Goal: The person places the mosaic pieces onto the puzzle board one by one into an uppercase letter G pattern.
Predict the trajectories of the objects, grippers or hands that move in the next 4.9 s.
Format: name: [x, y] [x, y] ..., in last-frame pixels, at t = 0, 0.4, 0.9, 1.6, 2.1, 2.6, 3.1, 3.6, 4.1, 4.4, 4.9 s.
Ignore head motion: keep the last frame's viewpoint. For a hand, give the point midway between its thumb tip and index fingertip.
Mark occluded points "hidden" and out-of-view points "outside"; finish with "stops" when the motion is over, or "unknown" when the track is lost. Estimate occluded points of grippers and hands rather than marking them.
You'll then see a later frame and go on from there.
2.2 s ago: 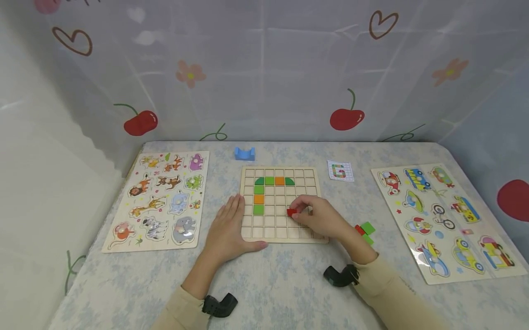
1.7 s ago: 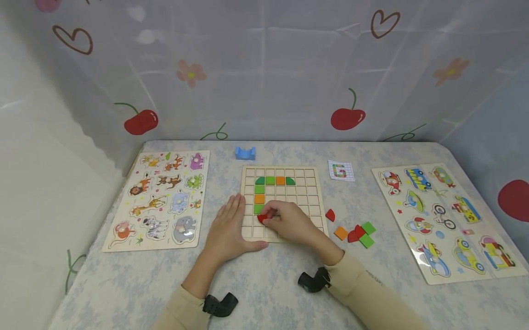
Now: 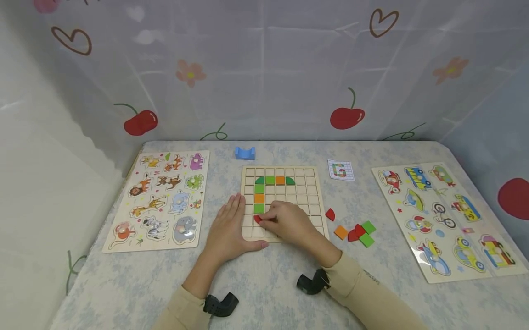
light green square tile: [369, 227] [369, 227] [369, 225] [367, 224] [360, 219] [352, 213] [304, 214] [276, 219] [270, 219] stops
right hand: [261, 223] [287, 221] [352, 221] [367, 224] [361, 219] [352, 212] [305, 214] [276, 219] [272, 218] [271, 219] [283, 221]

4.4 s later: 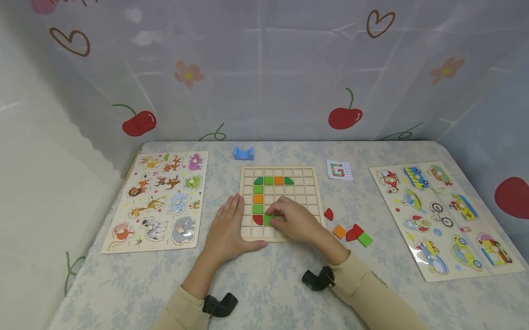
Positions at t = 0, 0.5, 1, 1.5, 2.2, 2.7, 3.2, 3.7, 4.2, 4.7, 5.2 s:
orange square tile: [340, 232] [340, 232] [340, 232] [339, 230] [303, 220] [287, 216] [280, 218] stops
right hand: [270, 219] [282, 221] [331, 224] [340, 233] [304, 220] [285, 217] [279, 219] [281, 223] [318, 212] [331, 217] [332, 220]

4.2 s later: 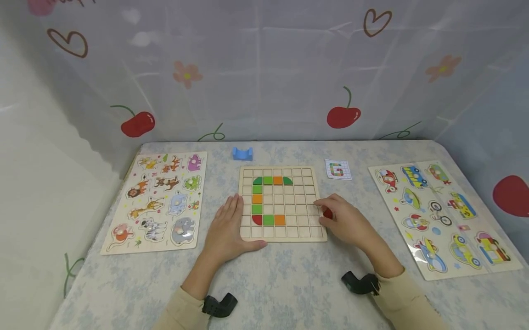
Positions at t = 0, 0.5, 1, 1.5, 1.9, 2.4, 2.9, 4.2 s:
red quarter-circle tile: [328, 214] [329, 216] [330, 218] [305, 215] [291, 217] stops
right hand: [317, 212] [330, 216] [331, 219] [307, 216] [292, 220] [292, 220] [292, 222] [364, 240]

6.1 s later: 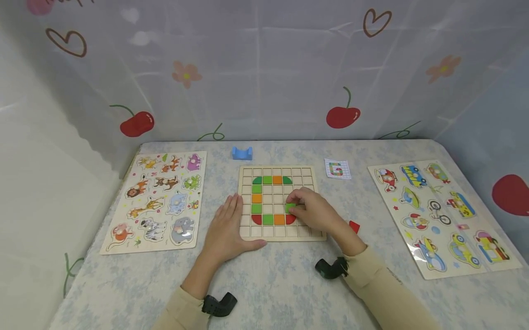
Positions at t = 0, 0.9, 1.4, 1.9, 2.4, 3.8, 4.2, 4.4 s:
red quarter-circle tile: [355, 226] [354, 226] [354, 226] [355, 224] [356, 221] [338, 208] [297, 199] [291, 199]
right hand: [290, 207] [328, 206] [355, 225] [354, 226] [356, 226] [339, 209] [299, 200] [291, 198]

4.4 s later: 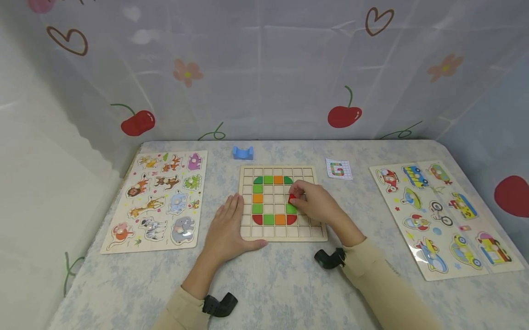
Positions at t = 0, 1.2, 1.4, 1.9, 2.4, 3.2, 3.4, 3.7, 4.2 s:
red quarter-circle tile: [350, 236] [350, 236] [350, 236] [350, 236] [346, 233] [325, 214] [309, 207] [289, 197] [280, 198]
right hand: [293, 198] [293, 198] [307, 199] [346, 227] [349, 234] [329, 215] [312, 207] [292, 197] [281, 198]

